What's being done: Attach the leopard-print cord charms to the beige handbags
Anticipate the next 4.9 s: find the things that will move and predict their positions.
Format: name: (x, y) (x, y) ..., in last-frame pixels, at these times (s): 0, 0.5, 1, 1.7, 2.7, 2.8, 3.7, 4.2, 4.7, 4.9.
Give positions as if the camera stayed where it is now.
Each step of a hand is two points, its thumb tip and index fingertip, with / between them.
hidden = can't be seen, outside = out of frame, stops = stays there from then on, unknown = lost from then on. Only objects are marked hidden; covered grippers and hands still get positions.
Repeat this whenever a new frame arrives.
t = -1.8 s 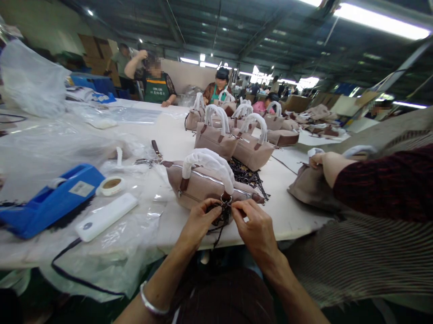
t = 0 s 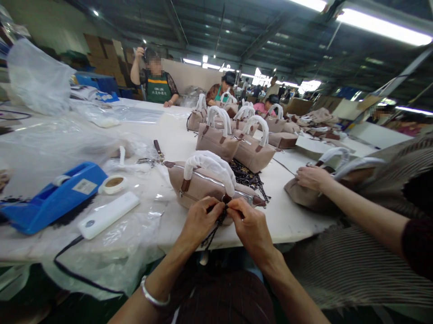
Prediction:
leopard-print cord charm: (221, 219) (226, 207) (220, 215) (224, 214) (226, 213) (226, 214) (224, 216) (226, 214) stops
left hand: (222, 204)/(223, 211) (222, 207)/(226, 212) (210, 193)/(210, 201) (221, 201)/(225, 203) (227, 201)/(227, 206) (226, 202)/(226, 206) (227, 203)/(218, 200) (222, 200)/(222, 205) (223, 193)/(227, 198) (223, 193)/(228, 195)
right hand: (231, 209)/(227, 209) (237, 205)/(233, 201) (233, 206)/(233, 203) (231, 206)/(230, 197) (232, 200)/(230, 204) (231, 201)/(229, 203) (227, 205)/(225, 207) unknown

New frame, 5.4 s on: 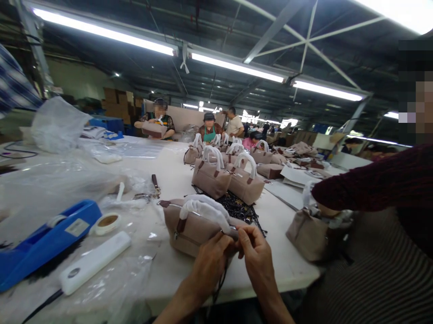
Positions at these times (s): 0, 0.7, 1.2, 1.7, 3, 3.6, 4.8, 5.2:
beige handbag with wrapped handles: (202, 229) (201, 226) (201, 226) (201, 226) (204, 228) (192, 199) (180, 164) (180, 164)
leopard-print cord charm: (225, 258) (221, 267) (218, 272) (219, 272) (171, 164) stops
left hand: (233, 244)/(238, 251) (227, 244)/(228, 244) (222, 239)/(220, 243) (217, 238)/(215, 243) (197, 232)/(199, 236) (189, 226)/(196, 227) (191, 227)/(197, 226) unknown
right hand: (240, 229)/(239, 232) (241, 237)/(240, 231) (226, 245)/(222, 245) (225, 242)/(226, 242) (237, 246)/(236, 222) (206, 189)/(210, 196) (213, 154)/(221, 147) (226, 136)/(228, 135)

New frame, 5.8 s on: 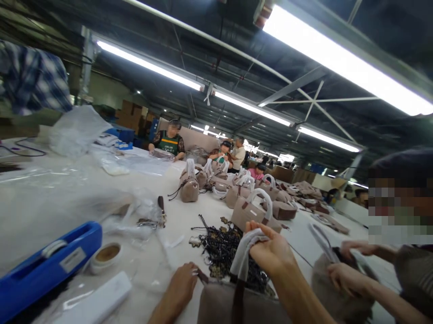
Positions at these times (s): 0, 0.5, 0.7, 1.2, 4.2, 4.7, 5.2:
beige handbag with wrapped handles: (237, 304) (241, 278) (241, 281) (222, 282) hidden hidden (209, 265)
right hand: (258, 224)/(258, 218) (248, 235)/(247, 234) (283, 266)/(282, 256) (249, 290)/(245, 269) unknown

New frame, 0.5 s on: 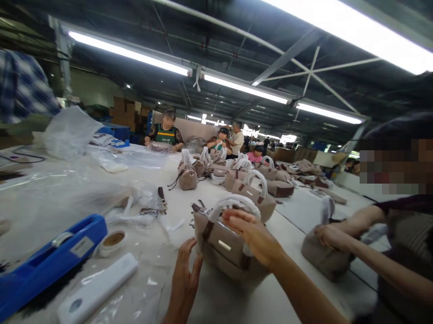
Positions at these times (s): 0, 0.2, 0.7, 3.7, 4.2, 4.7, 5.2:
beige handbag with wrapped handles: (229, 249) (235, 252) (216, 255) hidden hidden (205, 242) (179, 233)
left hand: (198, 257)/(196, 242) (206, 258)/(201, 238) (207, 238)/(205, 222) unknown
right hand: (234, 213)/(234, 212) (269, 236)/(270, 228) (237, 258)/(236, 242) unknown

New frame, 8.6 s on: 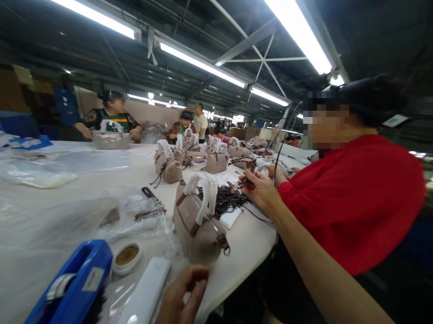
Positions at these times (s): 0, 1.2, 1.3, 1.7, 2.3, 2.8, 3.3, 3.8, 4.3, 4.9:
beige handbag with wrapped handles: (198, 227) (198, 227) (198, 227) (198, 227) (198, 227) (198, 227) (198, 227) (206, 222) (203, 228) (199, 227)
leopard-print cord charm: (246, 184) outside outside (216, 322) (215, 311) (213, 290) (207, 291) (207, 288) (227, 242) (218, 242)
right hand: (245, 170)/(247, 176) (253, 286)/(247, 268) (241, 302)/(231, 287) (231, 299)/(229, 307) (223, 286)/(222, 294) (216, 281)/(213, 280) (217, 267)/(215, 277) (205, 253)/(207, 264) (234, 222)/(233, 232) (228, 221)/(226, 230)

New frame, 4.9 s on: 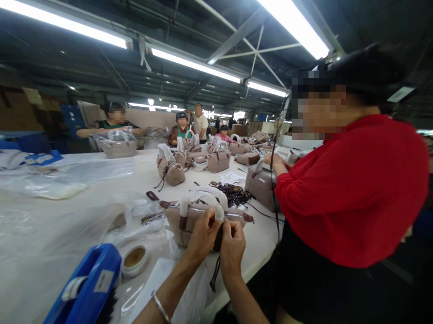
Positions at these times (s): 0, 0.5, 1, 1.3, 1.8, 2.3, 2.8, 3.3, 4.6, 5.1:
beige handbag with wrapped handles: (202, 226) (201, 227) (199, 229) (198, 228) (193, 229) (191, 222) (189, 230) (195, 236) stops
leopard-print cord charm: (219, 239) (219, 240) (216, 244) (213, 244) (218, 249) (208, 241) (207, 253) (203, 251) stops
small clear plastic scrap: hidden hidden hidden hidden hidden hidden hidden hidden (177, 241) (176, 250)
left hand: (219, 220)/(218, 222) (219, 221)/(216, 225) (217, 231)/(219, 232) (218, 226)/(219, 227) (219, 237)/(221, 238) (214, 228)/(213, 230) (209, 238)/(210, 231) (199, 241)/(201, 229) (178, 228)/(179, 230) unknown
right hand: (227, 219)/(226, 228) (222, 220)/(223, 219) (215, 226)/(223, 227) (217, 219)/(223, 226) (219, 235)/(221, 232) (214, 228)/(224, 229) (211, 238)/(218, 237) (233, 248)/(239, 246) (203, 262)/(201, 245) (183, 251)/(179, 252)

